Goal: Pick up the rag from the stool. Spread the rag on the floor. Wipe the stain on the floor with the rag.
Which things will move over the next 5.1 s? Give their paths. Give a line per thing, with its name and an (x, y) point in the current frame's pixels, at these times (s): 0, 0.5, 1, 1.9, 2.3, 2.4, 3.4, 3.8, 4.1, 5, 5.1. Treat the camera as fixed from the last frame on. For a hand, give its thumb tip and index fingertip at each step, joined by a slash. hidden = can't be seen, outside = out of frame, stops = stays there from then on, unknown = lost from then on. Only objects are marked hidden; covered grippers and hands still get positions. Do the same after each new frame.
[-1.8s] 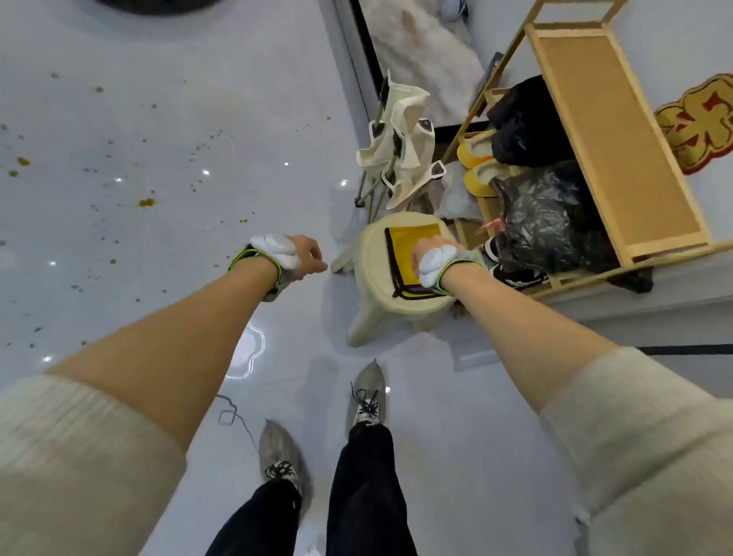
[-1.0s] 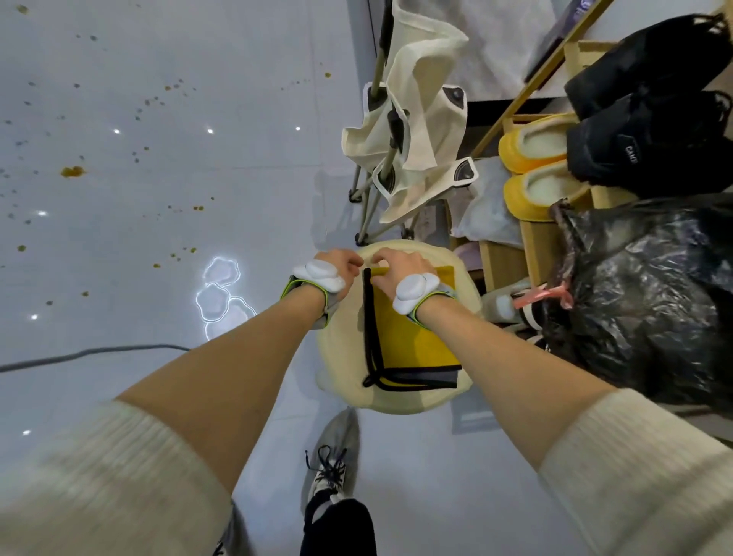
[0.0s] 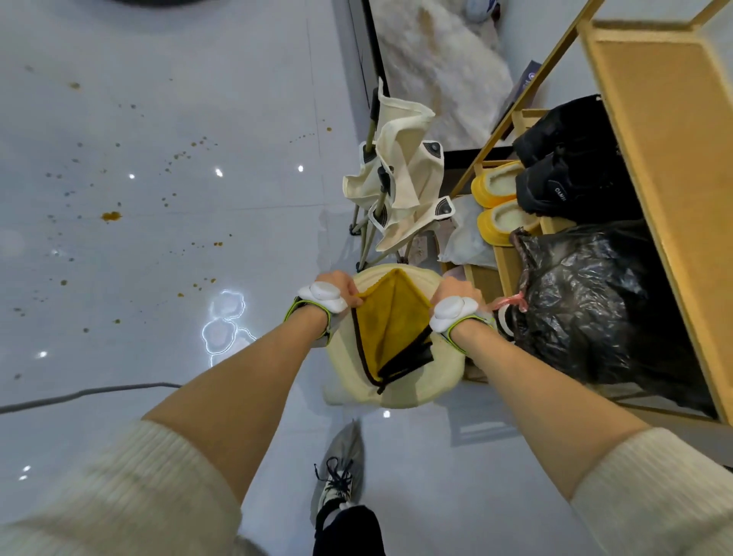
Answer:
yellow rag with black trim: (393, 321) (152, 383) outside outside outside outside (136, 340) (182, 337) (177, 339) (178, 281) (177, 290)
left hand: (361, 298)/(354, 297) (9, 332)/outside outside outside outside outside (85, 321)/(84, 324) (136, 317)/(136, 317) (165, 321)/(146, 308) (178, 279)/(163, 263) (176, 288)/(160, 271)
right hand: (443, 296)/(439, 305) (379, 320)/(377, 333) outside outside outside outside (200, 300)/(197, 301) (229, 296)/(229, 295) (196, 323)/(199, 303) (192, 279)/(199, 259) (191, 287)/(198, 266)

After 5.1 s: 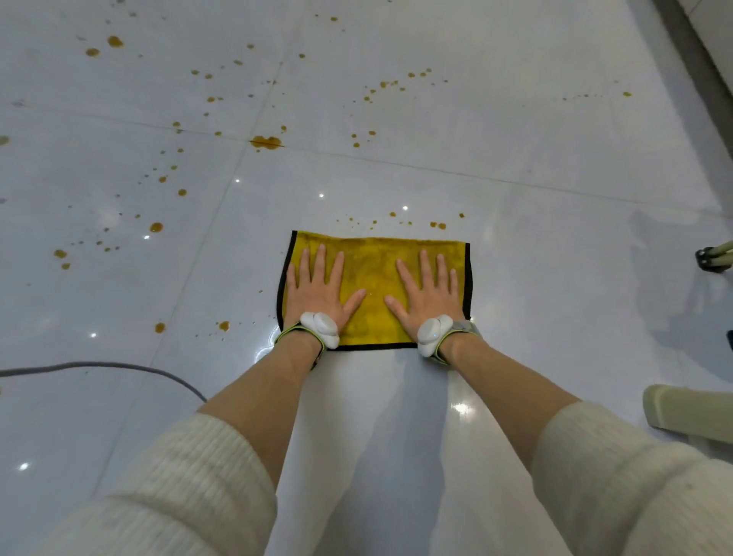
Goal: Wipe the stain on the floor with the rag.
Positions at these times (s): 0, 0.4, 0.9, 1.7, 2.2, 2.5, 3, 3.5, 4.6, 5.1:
yellow rag with black trim: (374, 292) (303, 401) (233, 323) (240, 415) (244, 288) (249, 304) (173, 437) (60, 368) outside outside
left hand: (362, 288)/(337, 251) (283, 401)/(246, 362) (212, 325)/(176, 297) (217, 416)/(177, 379) (224, 285)/(195, 257) (230, 301)/(201, 271) (146, 446)/(94, 424) (21, 379)/outside outside outside
right hand: (389, 295)/(404, 259) (317, 406)/(325, 350) (246, 320)/(250, 276) (259, 420)/(260, 364) (253, 284)/(267, 249) (260, 297)/(272, 259) (183, 437)/(177, 381) (57, 372)/(62, 323) outside outside

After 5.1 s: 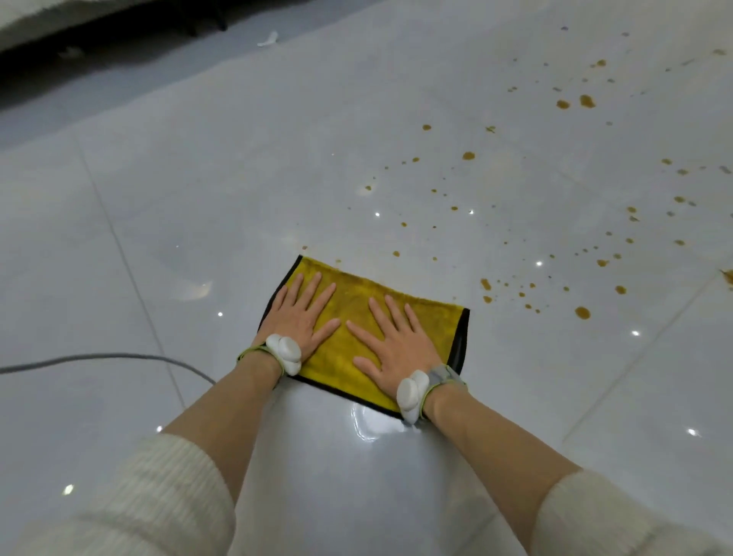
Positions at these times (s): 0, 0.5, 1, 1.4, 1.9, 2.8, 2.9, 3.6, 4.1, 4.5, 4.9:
yellow rag with black trim: (360, 338) (342, 375) (347, 260) (312, 300) (372, 238) (408, 319) (442, 310) (471, 325) (524, 315) (566, 266) (493, 314)
left hand: (337, 319)/(329, 282) (324, 347)/(297, 308) (334, 234)/(330, 204) (301, 273)/(299, 244) (366, 198)/(368, 178) (400, 284)/(401, 248) (435, 274)/(433, 239) (461, 295)/(454, 257) (515, 287)/(515, 253) (562, 243)/(563, 211) (481, 289)/(481, 254)
right hand: (354, 356)/(351, 319) (333, 389)/(328, 343) (333, 264)/(344, 236) (295, 312)/(312, 278) (368, 238)/(388, 214) (406, 331)/(430, 302) (447, 317)/(469, 289) (477, 335)/(505, 307) (546, 326)/(578, 306) (583, 271)/(612, 255) (504, 325)/(534, 298)

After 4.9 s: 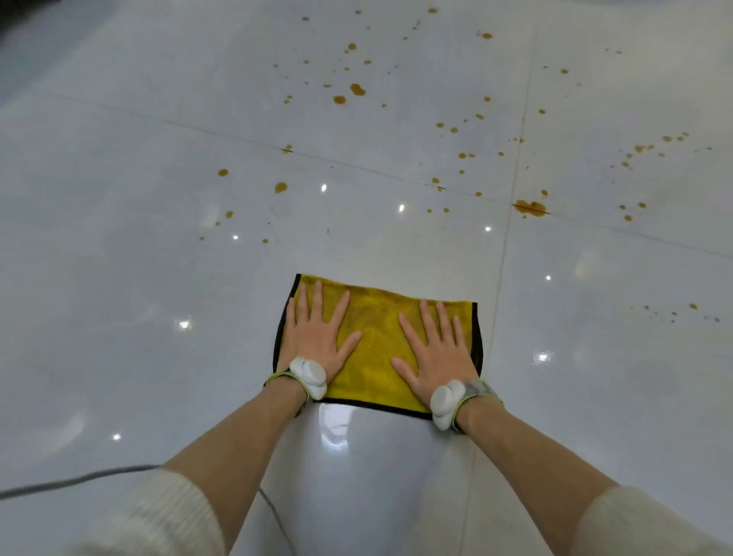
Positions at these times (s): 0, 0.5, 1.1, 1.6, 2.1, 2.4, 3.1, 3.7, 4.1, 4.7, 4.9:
yellow rag with black trim: (378, 347) (336, 314) (313, 250) (260, 302) (255, 224) (265, 198) (258, 242) (302, 168) (307, 236) (413, 217) (428, 186)
left hand: (356, 332)/(341, 294) (317, 296)/(301, 261) (294, 241)/(276, 214) (236, 291)/(217, 261) (235, 204)/(229, 177) (246, 182)/(242, 156) (237, 225)/(230, 196) (287, 153)/(281, 130) (293, 218)/(287, 192) (403, 200)/(395, 171) (420, 173)/(411, 148)
right hand: (391, 357)/(402, 312) (351, 316)/(361, 278) (318, 248)/(327, 217) (270, 310)/(277, 269) (262, 222)/(275, 192) (267, 198)/(283, 172) (266, 244)/(276, 211) (306, 169)/(318, 147) (317, 242)/(330, 213) (429, 220)/(439, 192) (443, 188)/(453, 164)

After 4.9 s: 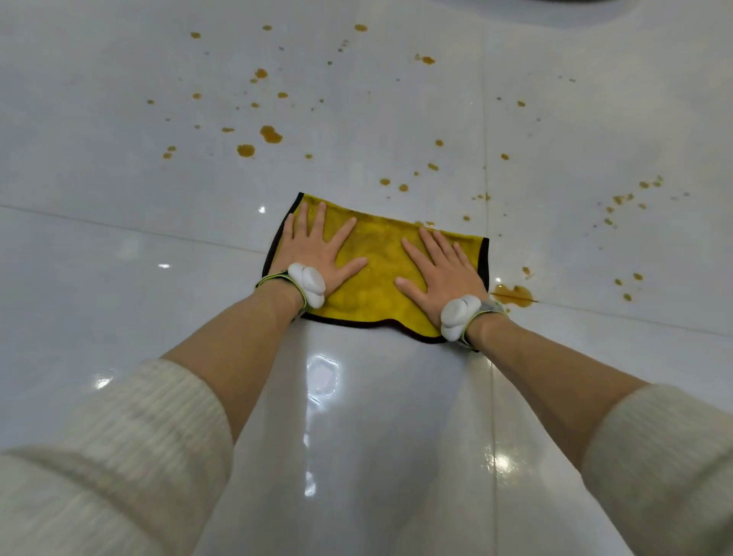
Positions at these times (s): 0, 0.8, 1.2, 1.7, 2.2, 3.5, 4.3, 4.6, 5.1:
yellow rag with black trim: (376, 271) (452, 461) (480, 317) (480, 302) (504, 471) (695, 533) (689, 365) (671, 453) (626, 357)
left hand: (363, 257)/(348, 215) (440, 438)/(413, 373) (477, 309)/(446, 262) (473, 292)/(446, 246) (500, 464)/(466, 391) (708, 534)/(684, 445) (706, 366)/(657, 311) (677, 445)/(622, 375) (633, 344)/(587, 292)
right hand: (398, 276)/(407, 237) (482, 480)/(489, 411) (508, 315)/(511, 274) (506, 306)/(502, 264) (544, 485)/(545, 421) (730, 548)/outside (719, 359)/(723, 320) (707, 453)/(704, 401) (654, 342)/(653, 306)

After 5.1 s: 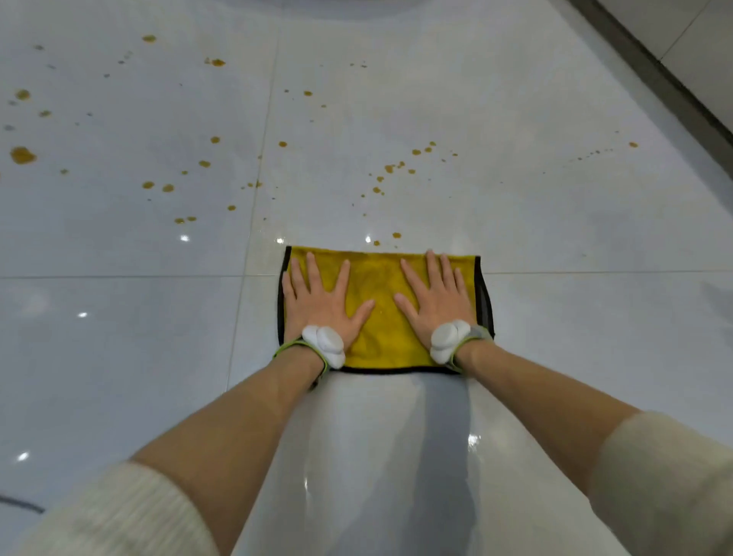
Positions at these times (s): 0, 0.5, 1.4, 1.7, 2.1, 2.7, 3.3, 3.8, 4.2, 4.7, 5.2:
yellow rag with black trim: (381, 312) (353, 293) (276, 245) (284, 299) (322, 291) (368, 191) (340, 284) (297, 176) (269, 250) (189, 219) (181, 197)
left hand: (372, 298)/(341, 257) (340, 284)/(309, 244) (259, 234)/(237, 199) (266, 286)/(249, 245) (306, 285)/(289, 247) (360, 180)/(338, 155) (328, 275)/(303, 243) (283, 166)/(263, 142) (253, 242)/(226, 214) (166, 210)/(146, 186) (155, 190)/(139, 163)
right hand: (398, 292)/(410, 259) (367, 279)/(378, 247) (286, 230)/(296, 202) (292, 293)/(310, 257) (336, 277)/(350, 244) (378, 181)/(388, 159) (350, 271)/(360, 242) (303, 165)/(315, 146) (277, 237)/(286, 209) (195, 205)/(206, 178) (184, 185)/(199, 161)

